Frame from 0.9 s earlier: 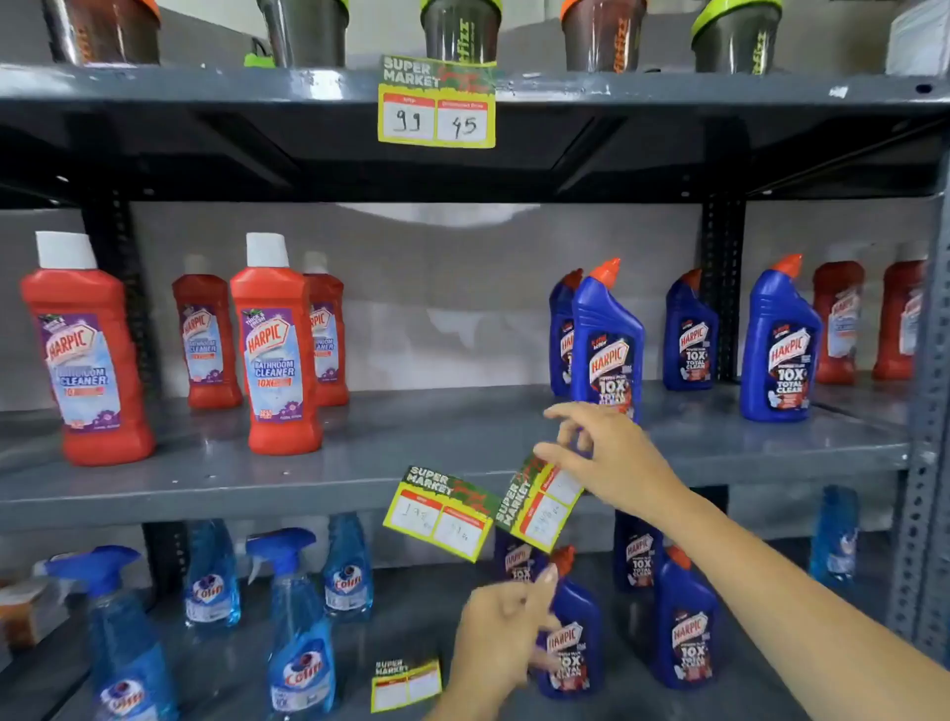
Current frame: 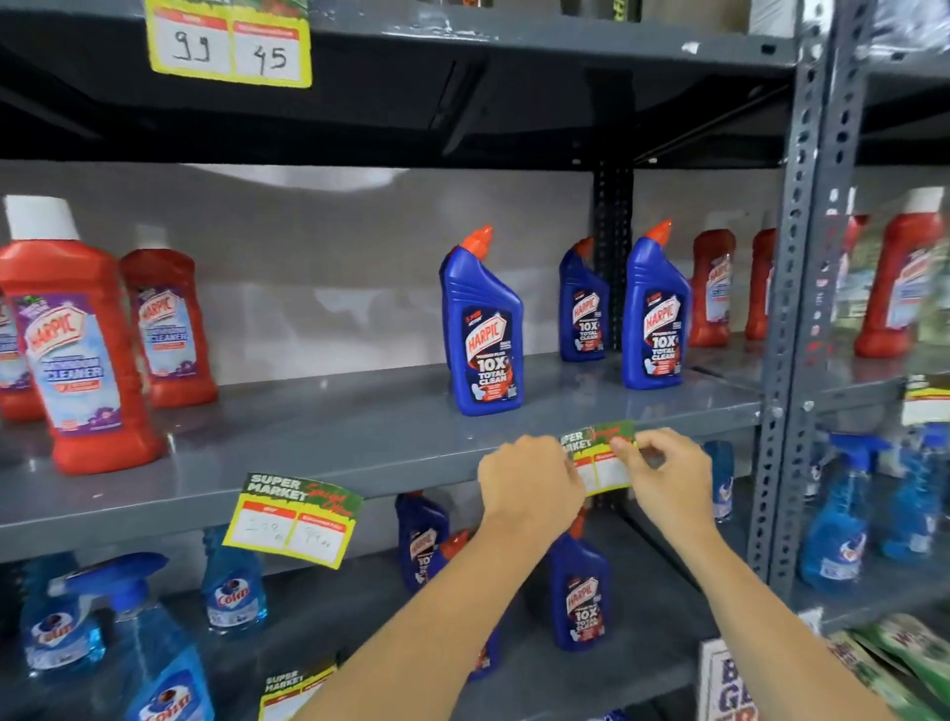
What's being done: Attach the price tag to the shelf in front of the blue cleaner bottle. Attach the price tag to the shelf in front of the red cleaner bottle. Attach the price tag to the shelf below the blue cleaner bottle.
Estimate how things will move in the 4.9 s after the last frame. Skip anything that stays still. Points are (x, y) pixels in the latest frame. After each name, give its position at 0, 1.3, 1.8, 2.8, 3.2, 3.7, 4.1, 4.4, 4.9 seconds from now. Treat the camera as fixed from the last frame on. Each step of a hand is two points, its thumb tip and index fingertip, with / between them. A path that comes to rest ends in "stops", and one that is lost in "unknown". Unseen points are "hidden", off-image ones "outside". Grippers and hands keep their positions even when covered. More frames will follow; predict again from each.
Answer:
yellow and green price tag: (294, 519) (294, 519) (116, 574) outside stops
left hand: (569, 447)/(548, 460) (267, 464)/(267, 444) (51, 549)/(49, 569) outside outside outside outside outside outside
right hand: (616, 440)/(622, 454) (386, 500)/(391, 498) (158, 533)/(169, 545) outside/(2, 517) outside outside outside outside outside/(584, 712)

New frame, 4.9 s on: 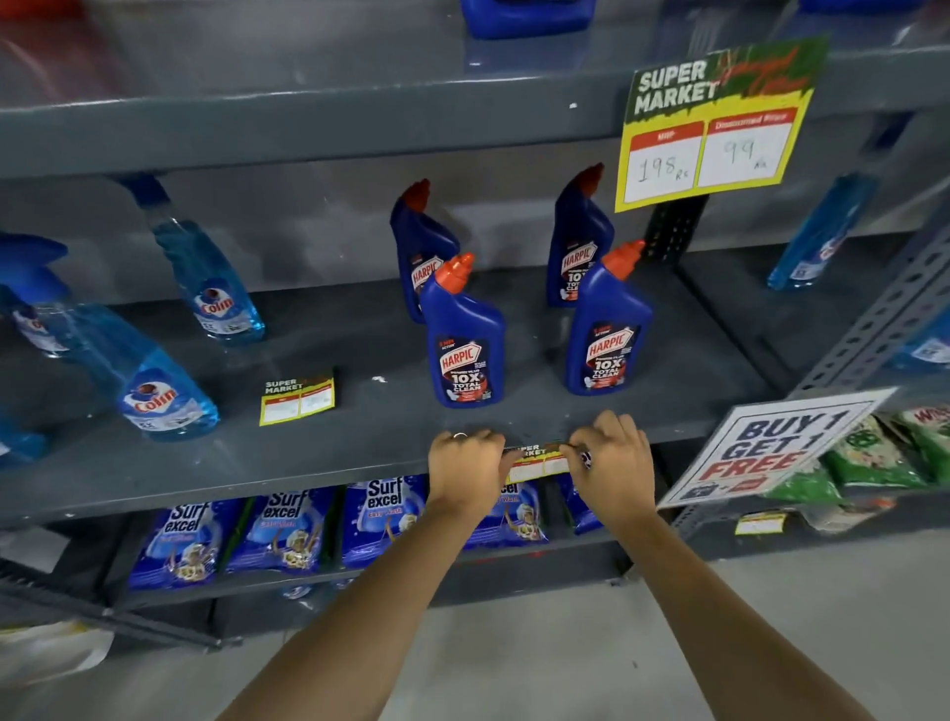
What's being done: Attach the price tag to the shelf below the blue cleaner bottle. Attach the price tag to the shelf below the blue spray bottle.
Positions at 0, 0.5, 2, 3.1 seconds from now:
yellow and green price tag: (536, 462) (535, 462) (475, 473) (475, 473)
yellow and green price tag: (297, 398) (297, 398) (104, 553) (126, 522)
left hand: (512, 462)/(484, 469) (514, 463)/(499, 436) (82, 544)/(66, 567) (105, 520)/(108, 483)
right hand: (568, 454)/(583, 447) (559, 460)/(576, 417) (112, 527)/(151, 541) (145, 513)/(171, 490)

